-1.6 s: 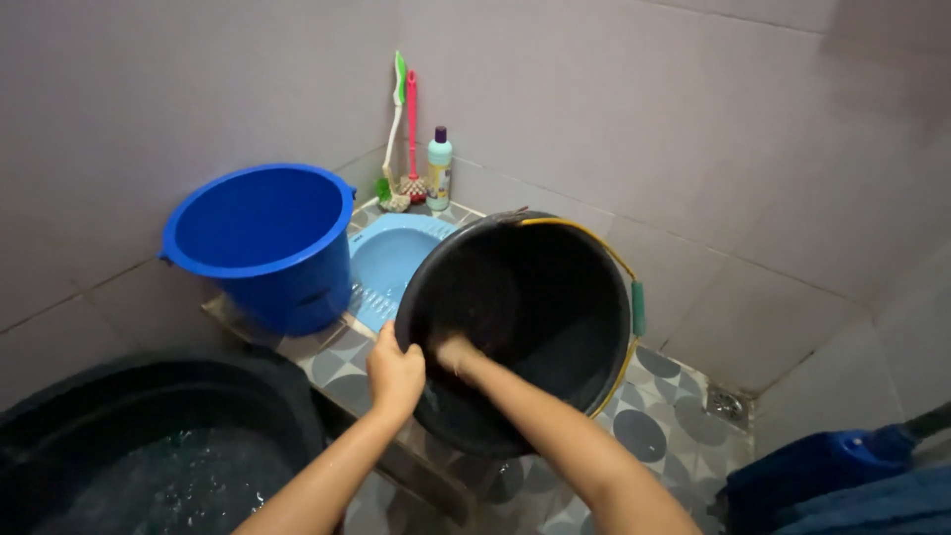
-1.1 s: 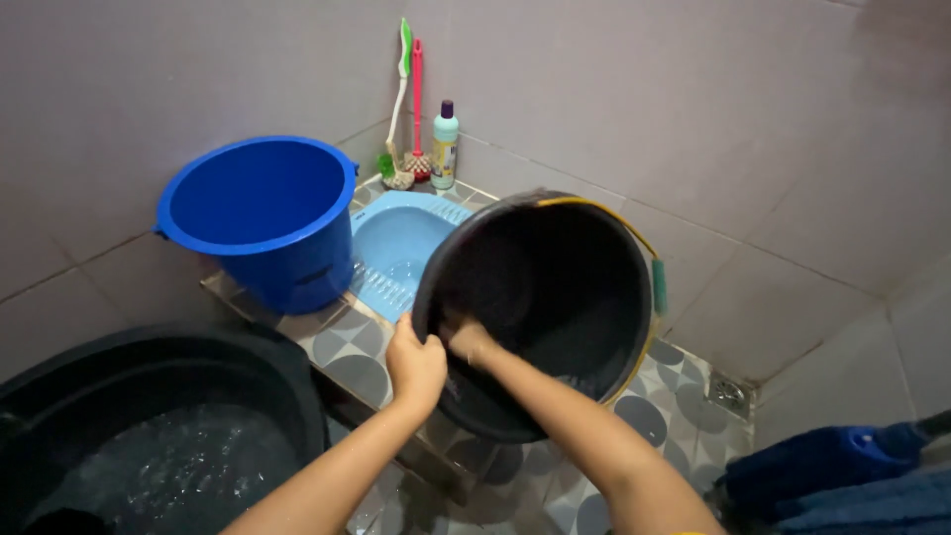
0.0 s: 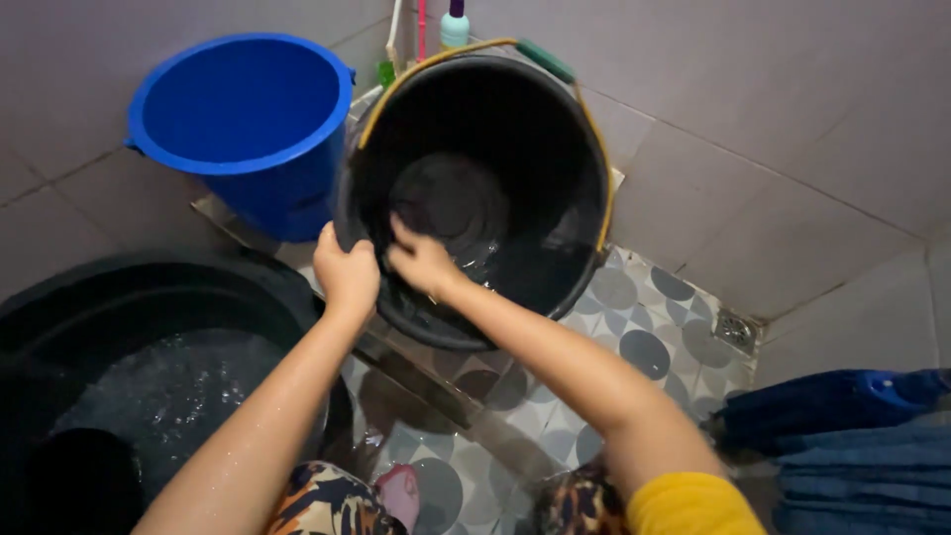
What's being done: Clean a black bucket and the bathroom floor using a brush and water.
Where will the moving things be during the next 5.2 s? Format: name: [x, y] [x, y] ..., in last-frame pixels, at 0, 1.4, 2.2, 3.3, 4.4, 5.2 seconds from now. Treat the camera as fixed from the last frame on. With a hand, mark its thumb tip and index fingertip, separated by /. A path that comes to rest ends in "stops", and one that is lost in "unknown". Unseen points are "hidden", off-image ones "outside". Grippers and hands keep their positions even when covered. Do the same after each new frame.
black bucket with yellow handle: [475, 201] [535, 231] [520, 220] [575, 262] [580, 251] [561, 239]
black scrub brush: [401, 226] [470, 308] [444, 249] [565, 320] [640, 239] [478, 276]
left hand: [363, 241]/[350, 215] [416, 250]/[409, 234] [414, 246]/[406, 225] [475, 210]/[474, 193] [489, 199]/[482, 176] [467, 216]/[446, 179]
right hand: [396, 249]/[398, 219] [477, 322]/[481, 296] [452, 290]/[434, 275] [596, 342]/[579, 325] [625, 303]/[604, 288] [496, 302]/[472, 294]

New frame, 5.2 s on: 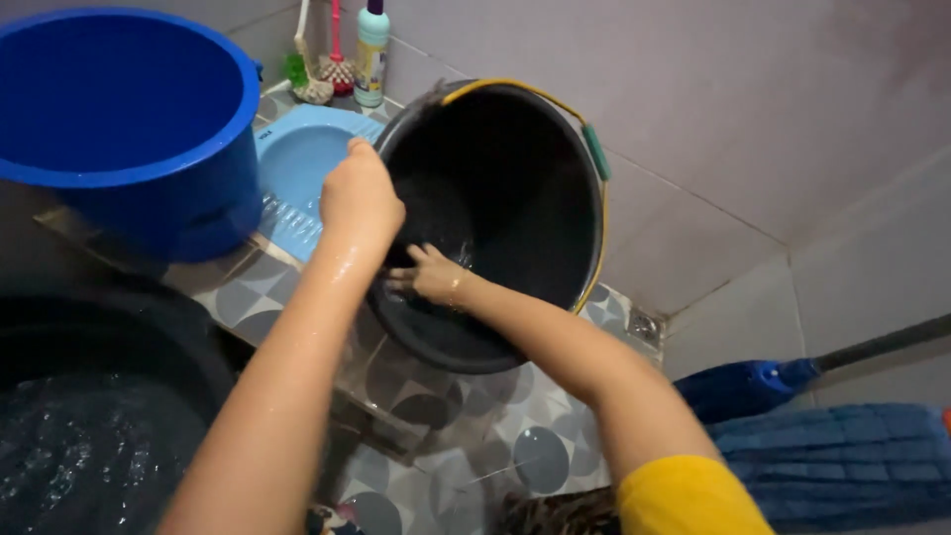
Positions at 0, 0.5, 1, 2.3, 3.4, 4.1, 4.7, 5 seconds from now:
black bucket with yellow handle: [484, 226] [483, 225] [464, 215] [431, 199] [400, 185] [436, 222] stops
black scrub brush: [401, 265] [425, 233] [446, 206] [370, 271] [363, 273] [356, 264] [361, 256] [385, 236]
left hand: [385, 201]/[361, 160] [367, 210]/[340, 171] [349, 208]/[326, 181] [311, 189]/[285, 208] [280, 198]/[256, 210] [327, 200]/[317, 164] [333, 206]/[327, 167] [328, 207]/[314, 165]
right hand: [421, 291]/[395, 283] [435, 294]/[440, 282] [449, 243]/[436, 213] [363, 278]/[355, 236] [381, 281]/[339, 257] [368, 288]/[349, 280] [374, 279]/[356, 266] [386, 248]/[371, 238]

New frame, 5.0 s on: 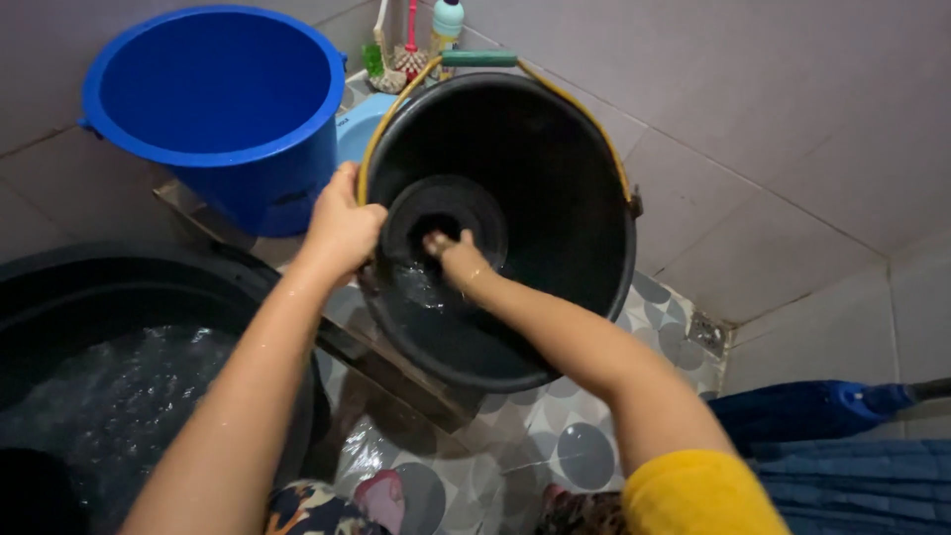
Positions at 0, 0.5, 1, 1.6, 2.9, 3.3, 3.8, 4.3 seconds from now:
black bucket with yellow handle: [498, 230] [507, 241] [480, 223] [467, 209] [470, 213] [459, 204] [435, 201] [418, 206]
black scrub brush: [435, 235] [519, 272] [377, 236] [335, 123] [408, 257] [431, 260] [525, 271] [511, 99]
left hand: [379, 211]/[369, 165] [389, 217]/[382, 181] [359, 205]/[351, 192] [327, 177]/[334, 195] [350, 188]/[357, 212] [351, 197]/[350, 210] [337, 224]/[317, 212] [307, 233]/[291, 219]
right hand: [436, 248]/[421, 236] [478, 301]/[488, 274] [381, 234]/[383, 215] [360, 177]/[331, 117] [402, 291]/[394, 234] [407, 301]/[397, 248] [537, 297]/[523, 260] [513, 129]/[506, 96]

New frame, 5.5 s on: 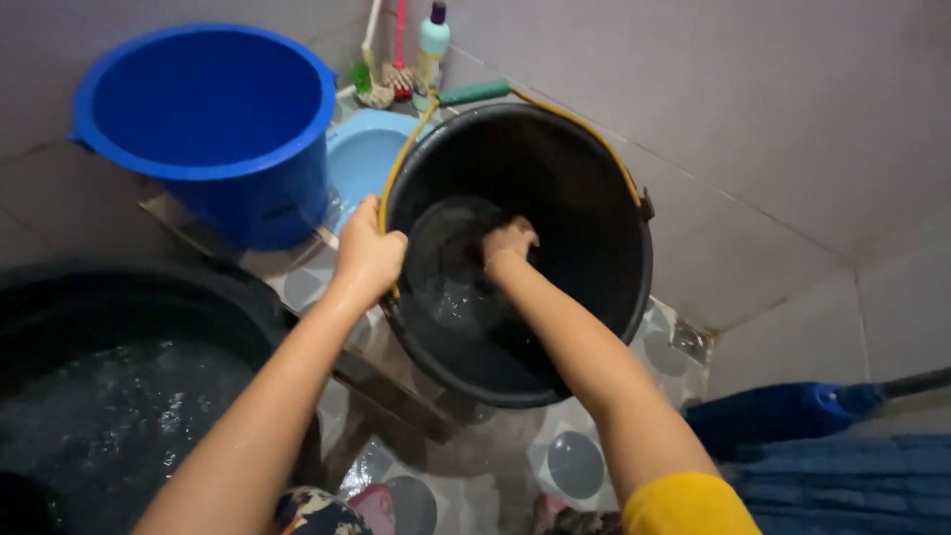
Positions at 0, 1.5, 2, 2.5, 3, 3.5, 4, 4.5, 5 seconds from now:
black bucket with yellow handle: [516, 253] [515, 248] [506, 252] [508, 251] [500, 231] [509, 241] [523, 247] [515, 254] [533, 247]
black scrub brush: [505, 230] hidden [436, 280] [424, 258] [406, 225] [555, 187] [434, 255] [497, 165] [453, 257]
left hand: [394, 231]/[386, 204] [392, 233]/[379, 205] [385, 236]/[379, 212] [381, 233]/[376, 213] [383, 226]/[364, 213] [391, 234]/[383, 213] [407, 228]/[395, 215] [395, 231]/[384, 207] [422, 234]/[410, 222]
right hand: [487, 253]/[493, 245] [451, 320]/[447, 300] [464, 280]/[444, 267] [443, 292]/[451, 280] [400, 236]/[406, 210] [562, 227]/[564, 213] [433, 275]/[435, 236] [502, 181]/[469, 162] [448, 279]/[444, 264]

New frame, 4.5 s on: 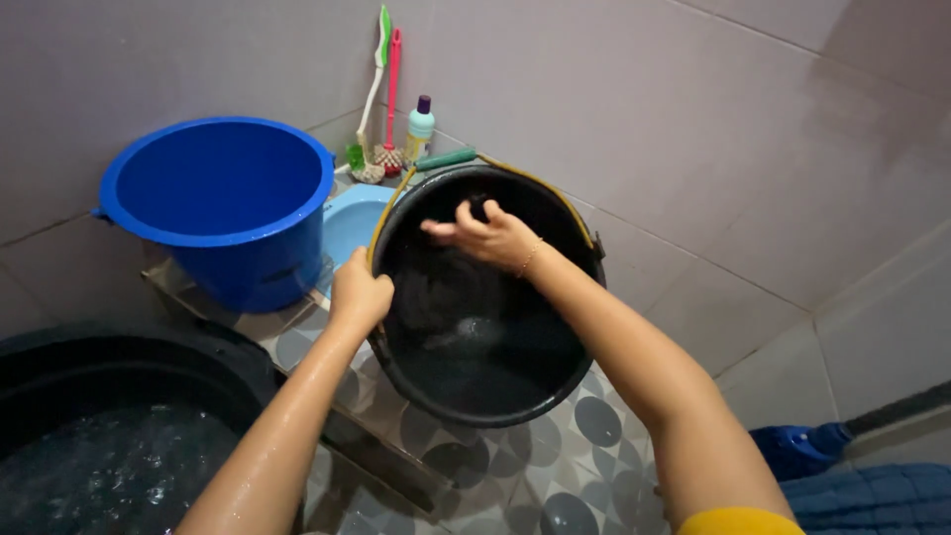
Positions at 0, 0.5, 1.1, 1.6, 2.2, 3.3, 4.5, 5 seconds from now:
black bucket with yellow handle: [487, 293] [503, 286] [469, 248] [448, 253] [624, 250] [686, 332] [460, 304] [460, 300]
black scrub brush: [468, 215] [436, 301] [450, 331] [562, 234] [725, 198] [790, 261] [460, 207] [461, 192]
left hand: [379, 275]/[369, 255] [403, 278]/[393, 268] [366, 254]/[343, 252] [519, 347]/[498, 321] [630, 245]/[605, 248] [609, 297]/[607, 304] [418, 218]/[417, 242] [412, 215]/[412, 243]
right hand: [473, 229]/[443, 213] [432, 322]/[428, 309] [431, 325]/[443, 319] [572, 229]/[562, 238] [736, 216]/[733, 200] [776, 279]/[796, 256] [446, 238]/[460, 200] [452, 211]/[458, 185]

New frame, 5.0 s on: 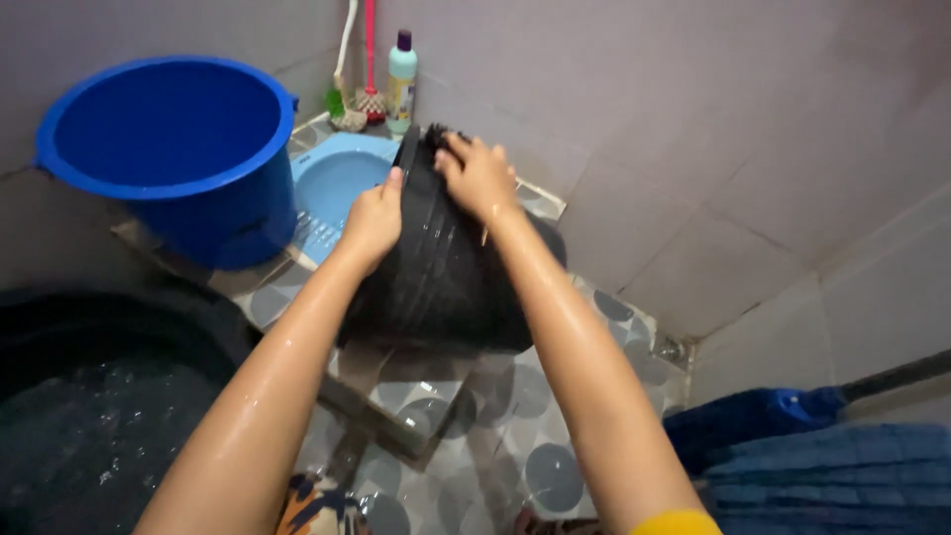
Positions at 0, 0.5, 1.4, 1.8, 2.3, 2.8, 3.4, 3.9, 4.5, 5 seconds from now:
black bucket with yellow handle: [446, 260] [455, 251] [468, 257] [476, 257] [456, 251] [454, 256] [455, 249] [440, 249] [437, 265] [438, 273]
black scrub brush: [446, 149] [511, 184] [563, 244] [481, 240] [508, 183] [472, 170] [428, 246] [495, 174] [421, 176] [461, 231]
left hand: [396, 173]/[399, 201] [417, 192]/[401, 200] [439, 189]/[425, 194] [449, 183]/[430, 187] [405, 216]/[394, 228] [410, 183]/[397, 217] [401, 162]/[389, 199] [357, 166]/[348, 174] [383, 175]/[376, 209] [410, 171]/[374, 201]
right hand: [436, 168]/[443, 142] [499, 193]/[507, 178] [550, 267]/[558, 239] [482, 271]/[482, 236] [495, 206]/[507, 180] [461, 197]/[467, 173] [436, 275]/[422, 246] [489, 185]/[497, 172] [410, 205]/[414, 176] [467, 256]/[462, 226]

